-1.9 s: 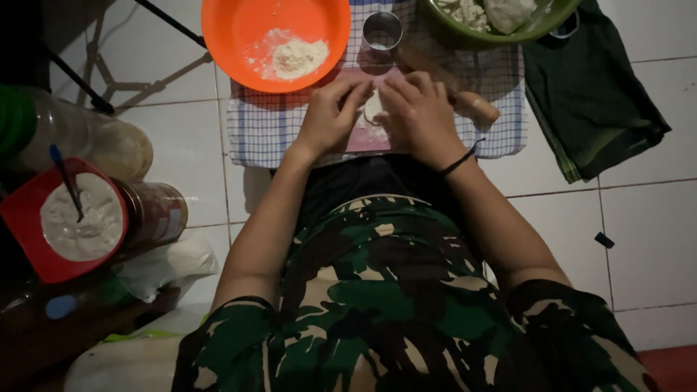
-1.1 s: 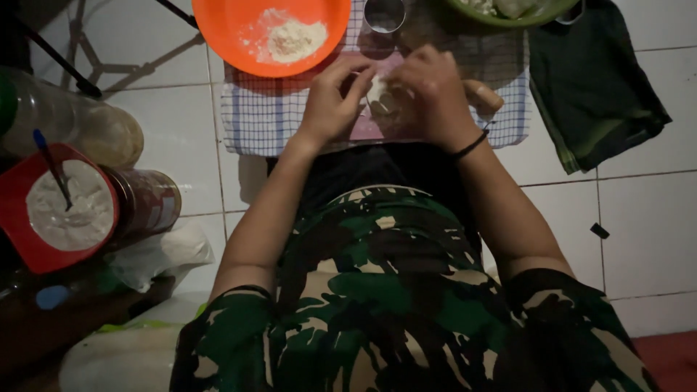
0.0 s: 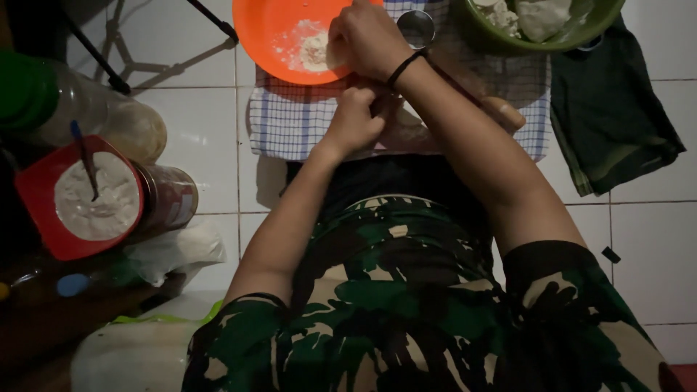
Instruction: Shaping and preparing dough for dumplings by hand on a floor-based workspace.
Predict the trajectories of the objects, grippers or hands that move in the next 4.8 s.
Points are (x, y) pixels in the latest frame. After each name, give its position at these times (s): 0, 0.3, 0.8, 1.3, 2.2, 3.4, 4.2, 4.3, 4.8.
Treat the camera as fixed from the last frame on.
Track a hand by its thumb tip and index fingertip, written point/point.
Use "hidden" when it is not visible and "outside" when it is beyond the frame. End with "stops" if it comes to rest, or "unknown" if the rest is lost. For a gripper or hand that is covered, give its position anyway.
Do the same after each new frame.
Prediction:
small flat piece of white dough: (407, 118) (407, 118) (407, 118) (407, 118) (404, 115) (405, 119) (402, 101) (403, 104) (414, 105)
left hand: (391, 107)/(386, 105) (390, 108)/(394, 100) (379, 87)/(379, 80) (385, 91)/(387, 80) (386, 92)/(390, 91) (401, 111)/(401, 96) (390, 97)/(390, 91) (392, 103)/(392, 98) (398, 109)/(403, 94)
right hand: (344, 46)/(338, 43) (344, 47)/(341, 39) (350, 44)/(345, 37) (398, 72)/(396, 67) (401, 134)/(399, 114) (392, 121)/(397, 97) (406, 115)/(411, 102) (407, 120)/(410, 107) (415, 112)/(415, 97)

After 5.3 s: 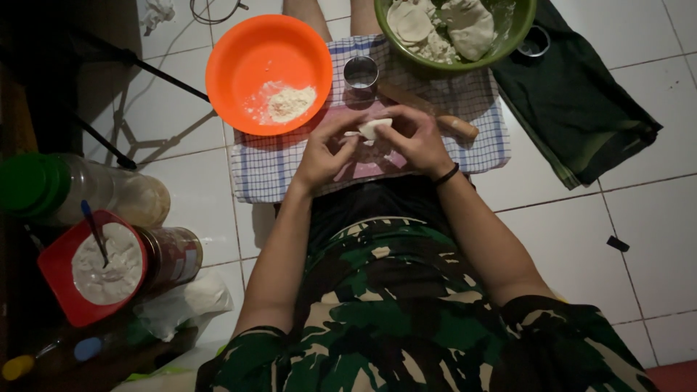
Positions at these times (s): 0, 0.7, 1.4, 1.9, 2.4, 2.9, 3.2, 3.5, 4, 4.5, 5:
small flat piece of white dough: (374, 130) (373, 126) (374, 130) (370, 131) (366, 137) (365, 131) (365, 127) (361, 137) (367, 134) stops
left hand: (357, 137)/(362, 112) (364, 134)/(367, 123) (370, 140)/(370, 131) (365, 135)/(364, 129) (369, 141)/(369, 134) (368, 138)/(365, 136) (367, 137)/(363, 123) (366, 141)/(361, 138) (362, 133)/(364, 133) (362, 137)/(360, 136) (359, 134)/(356, 134)
right hand: (377, 130)/(377, 118) (375, 130)/(377, 123) (376, 137)/(376, 130) (374, 140)/(374, 127) (374, 142)/(376, 135) (373, 146)/(373, 135) (374, 139)/(377, 134) (365, 151)/(368, 133) stops

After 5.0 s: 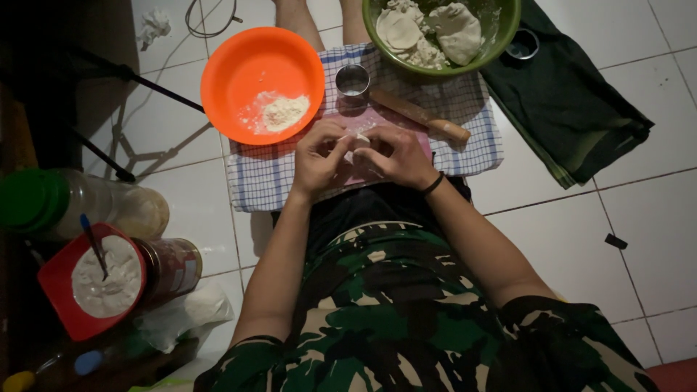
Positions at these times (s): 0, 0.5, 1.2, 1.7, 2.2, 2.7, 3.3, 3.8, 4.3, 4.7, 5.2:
small flat piece of white dough: (360, 139) (360, 141) (370, 131) (380, 110) (373, 113) (371, 122) stops
left hand: (353, 140)/(350, 139) (357, 142)/(355, 135) (363, 121)/(367, 112) unknown
right hand: (359, 152)/(359, 141) (364, 147)/(366, 144) (368, 132)/(368, 127) (390, 107)/(389, 106) (379, 112)/(381, 108) (375, 130)/(376, 117) (371, 135)/(370, 118) (377, 129)/(380, 123) (364, 144)/(367, 127) (372, 138)/(373, 133) (366, 137)/(367, 122)

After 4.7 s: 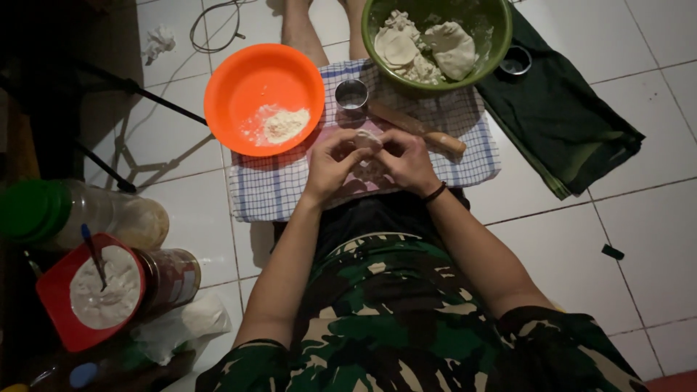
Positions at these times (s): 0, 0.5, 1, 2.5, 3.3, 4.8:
left hand: (372, 152)/(364, 136) (356, 135)/(355, 130) (362, 142)/(360, 129) (373, 153)/(367, 127) (360, 138)/(361, 136) (362, 140)/(359, 130)
right hand: (369, 150)/(371, 145) (363, 149)/(365, 135) (368, 144)/(369, 131) (368, 141)/(366, 125) (363, 151)/(367, 141) (371, 140)/(372, 139)

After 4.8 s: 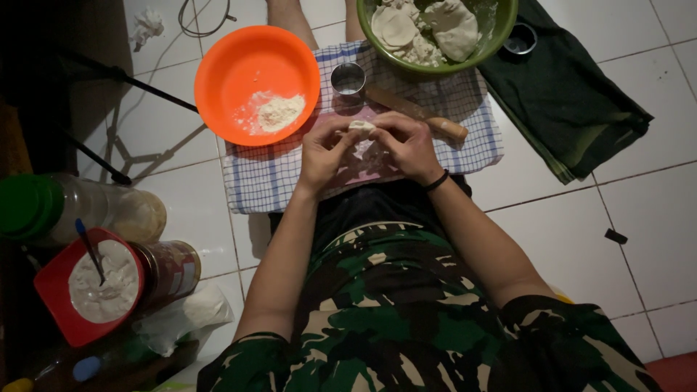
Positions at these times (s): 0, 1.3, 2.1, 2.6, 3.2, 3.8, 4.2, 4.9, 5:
left hand: (359, 131)/(356, 121) (354, 126)/(355, 123) (356, 125)/(356, 124) (352, 121)/(349, 117) (355, 128)/(352, 121) (357, 128)/(355, 122) (357, 124)/(353, 117) (340, 118)/(340, 114) (340, 119)/(340, 116)
right hand: (369, 131)/(370, 130) (368, 133)/(364, 126) (363, 136)/(363, 126) (371, 127)/(370, 118) (366, 139)/(365, 134) (368, 132)/(363, 123) (370, 128)/(366, 129) (357, 127)/(356, 127) (363, 130)/(361, 126)

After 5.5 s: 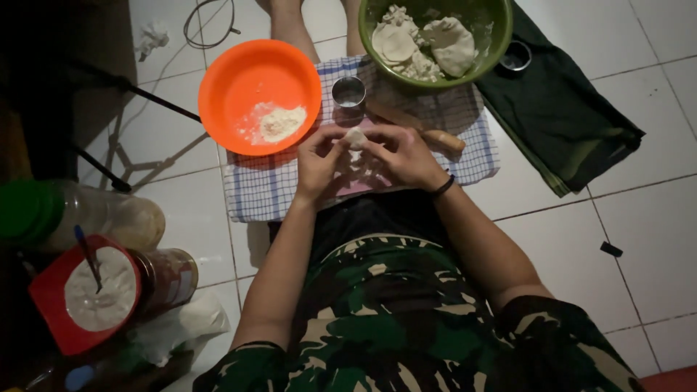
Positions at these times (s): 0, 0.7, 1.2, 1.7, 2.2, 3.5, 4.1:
left hand: (345, 134)/(343, 125) (349, 130)/(349, 124) (370, 149)/(363, 125) (361, 136)/(355, 124) (364, 140)/(357, 131) (370, 149)/(367, 140) (358, 136)/(357, 130)

